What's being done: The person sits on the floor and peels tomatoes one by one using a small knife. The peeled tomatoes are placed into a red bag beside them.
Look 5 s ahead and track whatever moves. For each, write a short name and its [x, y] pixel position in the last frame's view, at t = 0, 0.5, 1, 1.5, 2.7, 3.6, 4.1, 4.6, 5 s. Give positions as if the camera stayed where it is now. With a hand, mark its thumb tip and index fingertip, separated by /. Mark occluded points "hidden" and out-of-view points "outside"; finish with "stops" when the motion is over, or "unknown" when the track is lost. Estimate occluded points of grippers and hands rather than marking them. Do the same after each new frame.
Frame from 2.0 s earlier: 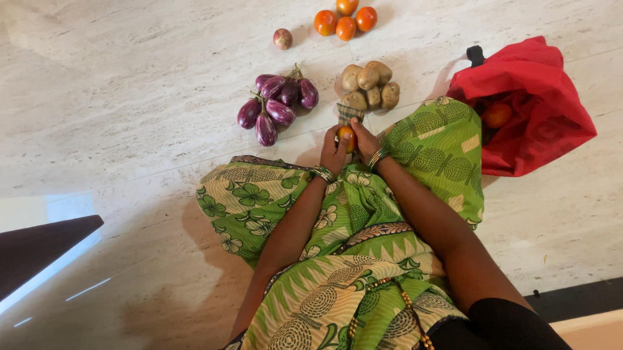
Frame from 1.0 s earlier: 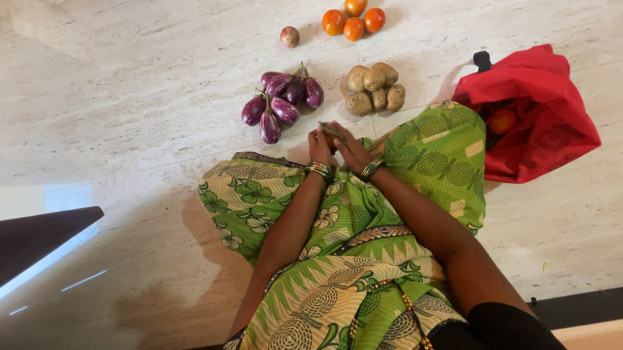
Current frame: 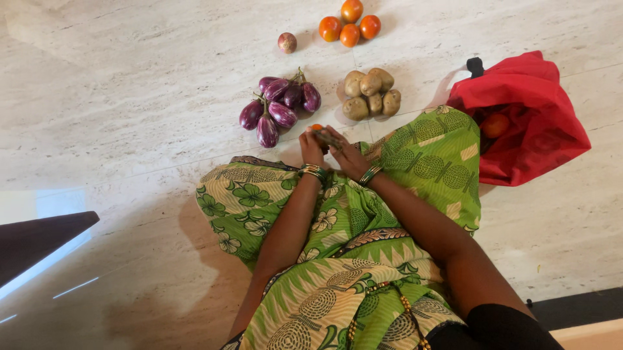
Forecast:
orange-red tomato: [317, 134] [326, 140] [339, 143] [349, 146] [346, 143] [312, 136] [314, 133] [327, 138] [346, 143]
small checked cloth: [327, 138] [334, 130] [345, 119] [352, 119] [352, 119] [321, 141] [324, 139] [338, 130] [355, 118]
left hand: [307, 128]/[314, 130] [317, 130]/[319, 130] [338, 138]/[336, 133] [350, 143]/[346, 135] [342, 139]/[343, 134] [301, 130]/[309, 132] [304, 130]/[311, 129] [317, 130]/[321, 128] [339, 134]/[346, 132]
right hand: [333, 146]/[327, 132] [337, 140]/[332, 128] [348, 127]/[340, 130] [355, 125]/[344, 128] [354, 124]/[342, 128] [328, 152]/[321, 134] [329, 151]/[324, 131] [340, 138]/[337, 129] [355, 126]/[346, 128]

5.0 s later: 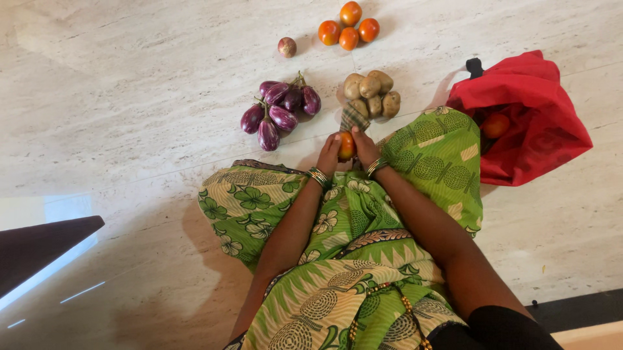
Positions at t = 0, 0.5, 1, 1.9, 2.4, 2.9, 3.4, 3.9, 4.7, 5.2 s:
orange-red tomato: [345, 146] [328, 143] [328, 152] [307, 149] [312, 147] [316, 145] [328, 148] [327, 147] [326, 146] [336, 147]
small checked cloth: [353, 121] [344, 125] [327, 138] [313, 160] [316, 150] [313, 147] [324, 131] [333, 129] stops
left hand: [337, 137]/[344, 135] [309, 134]/[317, 138] [313, 133]/[325, 138] [291, 132]/[304, 138] [305, 136]/[313, 139] [300, 133]/[309, 139] [314, 137]/[317, 139] [329, 143]/[326, 139] [313, 136]/[319, 138] [327, 137]/[328, 138]
right hand: [353, 128]/[344, 131] [345, 135]/[340, 134] [336, 145]/[337, 141] [324, 168]/[319, 162] [321, 159]/[320, 152] [317, 158]/[318, 148] [328, 143]/[328, 134] [339, 132]/[339, 139] [333, 140]/[338, 142] [336, 133]/[339, 136]

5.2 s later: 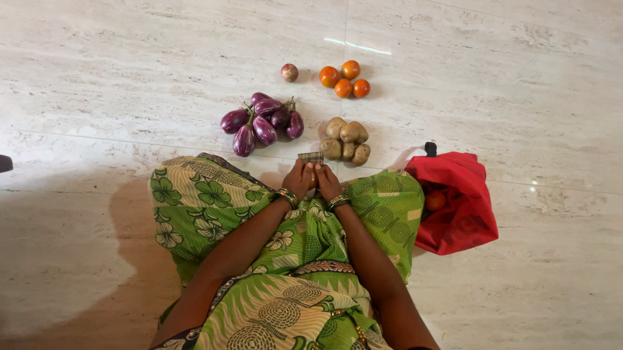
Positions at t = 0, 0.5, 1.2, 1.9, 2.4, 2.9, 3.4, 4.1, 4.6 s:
orange-red tomato: [311, 177] [302, 171] [302, 171] hidden hidden [300, 177] [303, 174] [294, 173] [293, 173]
small checked cloth: [311, 158] [317, 168] [316, 167] [308, 166] [298, 163] [302, 166] [309, 166] [306, 174] [306, 176]
left hand: [309, 165]/[306, 168] [295, 157]/[297, 165] [295, 157]/[298, 164] [297, 158]/[297, 165] [286, 152]/[291, 160] [295, 159]/[297, 163] [297, 161]/[297, 164] [284, 156]/[296, 168] [285, 156]/[298, 170]
right hand: [317, 165]/[315, 170] [313, 173]/[315, 170] [313, 174]/[317, 170] [309, 173]/[309, 166] [303, 175]/[302, 162] [310, 173]/[306, 161] [314, 169]/[309, 166] [308, 180]/[306, 167] [307, 180]/[306, 173]

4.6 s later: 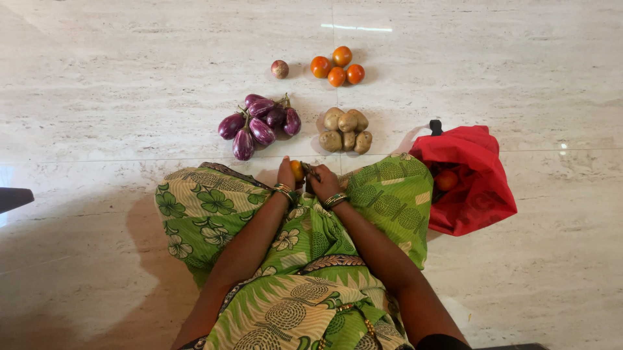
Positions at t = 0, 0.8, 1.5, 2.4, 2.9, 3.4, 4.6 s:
orange-red tomato: [297, 170] hidden hidden [310, 178] [299, 177] [314, 174] [314, 173]
small checked cloth: [309, 171] [309, 172] [306, 165] [315, 159] [302, 163] [317, 155] [328, 162]
left hand: [286, 154]/[301, 166] [295, 158]/[297, 162] [298, 160]/[299, 167] [308, 162]/[314, 166] [290, 159]/[306, 161] [313, 163]/[316, 165] [309, 161]/[316, 166]
right hand: [310, 175]/[309, 168] [308, 180]/[306, 162] [308, 169]/[306, 166] [318, 163]/[318, 169] [306, 173]/[304, 160] [321, 160]/[319, 159] [326, 160]/[329, 160]

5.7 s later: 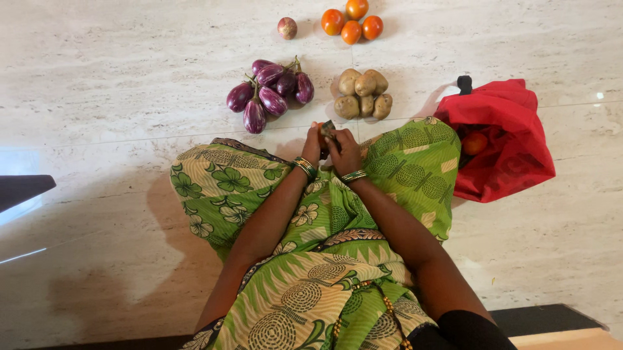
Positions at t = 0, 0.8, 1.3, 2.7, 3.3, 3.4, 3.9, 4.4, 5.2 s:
orange-red tomato: [323, 139] [326, 137] hidden [327, 144] [323, 145] [322, 144] [307, 143] [299, 139] hidden
small checked cloth: [329, 130] [336, 123] [317, 130] [332, 129] [329, 131] [331, 129] [319, 138] [316, 143] [331, 136]
left hand: [314, 121]/[331, 130] [316, 125]/[329, 129] [306, 124]/[323, 131] [318, 127]/[328, 131] [314, 130]/[324, 146] [312, 132]/[325, 143] [303, 128]/[318, 141] [285, 130]/[304, 135] [312, 138]/[325, 147]
right hand: [329, 139]/[330, 133] [337, 130]/[338, 136] [318, 146]/[315, 128] [334, 136]/[336, 134] [330, 141]/[331, 136] [333, 137]/[334, 135] [321, 147]/[323, 141] [315, 148]/[320, 141] [329, 140]/[333, 137]

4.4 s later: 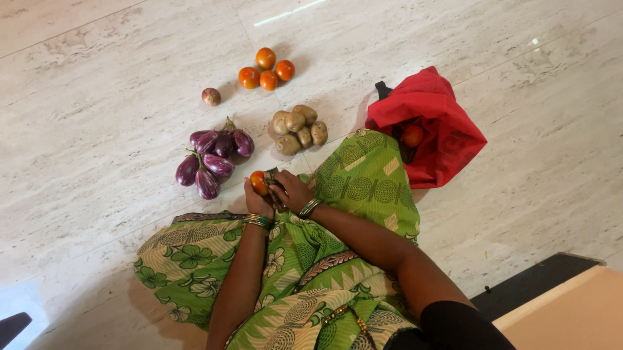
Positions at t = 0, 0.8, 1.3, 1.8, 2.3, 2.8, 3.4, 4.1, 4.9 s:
orange-red tomato: [260, 182] hidden hidden [271, 179] [265, 180] [270, 180] [270, 177] [272, 173] [294, 177]
small checked cloth: [273, 181] [282, 170] [273, 177] [279, 181] [279, 181] [283, 177] [285, 178] [278, 181] [292, 169]
left hand: [244, 179]/[264, 176] [272, 177]/[287, 179] [265, 176]/[283, 177] [256, 176]/[275, 174] [249, 179]/[268, 174] [253, 176]/[272, 173] [255, 175]/[274, 171] [257, 171]/[280, 169] [280, 168]/[295, 168]
right hand: [273, 186]/[276, 178] [282, 174]/[286, 170] [275, 185]/[278, 178] [279, 186]/[282, 178] [280, 185]/[283, 178] [285, 178]/[287, 174] [285, 177]/[289, 174] [282, 182]/[284, 177] [294, 165]/[295, 161]

